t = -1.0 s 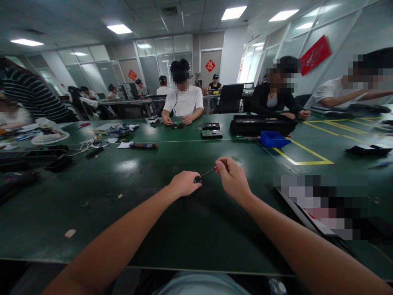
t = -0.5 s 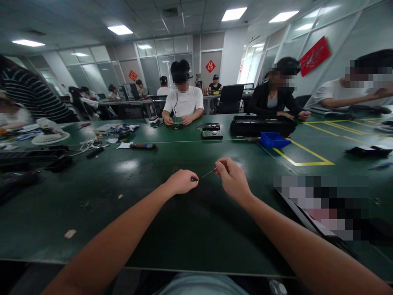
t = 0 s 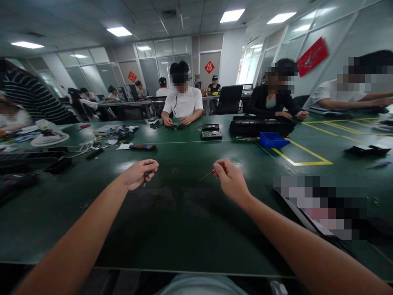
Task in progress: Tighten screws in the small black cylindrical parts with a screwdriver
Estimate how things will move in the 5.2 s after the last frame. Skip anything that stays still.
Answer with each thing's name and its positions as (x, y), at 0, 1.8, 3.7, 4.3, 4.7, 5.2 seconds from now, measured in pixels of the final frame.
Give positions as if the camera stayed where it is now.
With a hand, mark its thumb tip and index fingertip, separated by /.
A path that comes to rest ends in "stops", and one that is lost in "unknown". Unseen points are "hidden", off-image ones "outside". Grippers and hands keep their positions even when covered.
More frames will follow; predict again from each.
small black cylindrical part: (147, 174) (31, 199) (39, 196) (113, 179) (159, 168) (202, 189)
left hand: (160, 165)/(157, 166) (25, 197)/(28, 194) (44, 192)/(46, 188) unknown

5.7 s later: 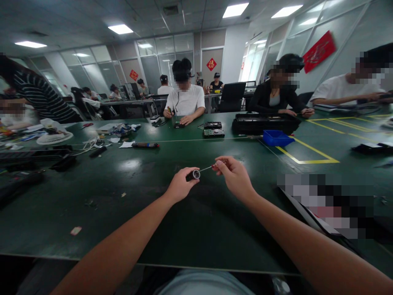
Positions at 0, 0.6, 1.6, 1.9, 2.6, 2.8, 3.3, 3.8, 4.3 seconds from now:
right hand: (217, 161)/(215, 161) (213, 164)/(220, 175) (217, 165)/(213, 162) (218, 163)/(213, 162) (219, 162)/(212, 164) (218, 161)/(214, 163) (225, 155)/(221, 162) (222, 157)/(218, 163) (220, 158)/(216, 164)

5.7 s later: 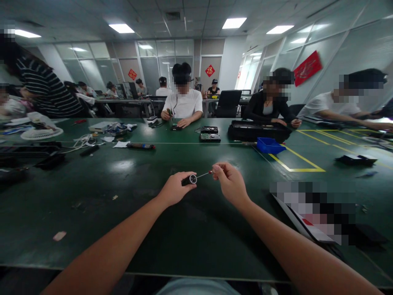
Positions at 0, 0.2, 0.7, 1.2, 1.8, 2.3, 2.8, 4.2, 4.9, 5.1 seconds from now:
right hand: (214, 166)/(212, 170) (215, 166)/(212, 169) (211, 170)/(211, 174) (214, 171)/(208, 170) (213, 171)/(208, 174) (217, 164)/(213, 170) (218, 165)/(214, 169) (209, 174)/(208, 175) (210, 172)/(206, 176) (211, 173)/(206, 170)

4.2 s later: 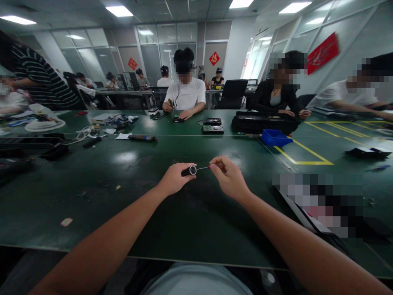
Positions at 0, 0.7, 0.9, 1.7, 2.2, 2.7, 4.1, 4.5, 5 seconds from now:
right hand: (211, 165)/(210, 166) (212, 163)/(208, 166) (213, 163)/(208, 161) (212, 163)/(211, 164) (212, 165)/(210, 164) (205, 167)/(223, 143) (202, 172)/(229, 143) (205, 166)/(217, 151) (211, 163)/(209, 165)

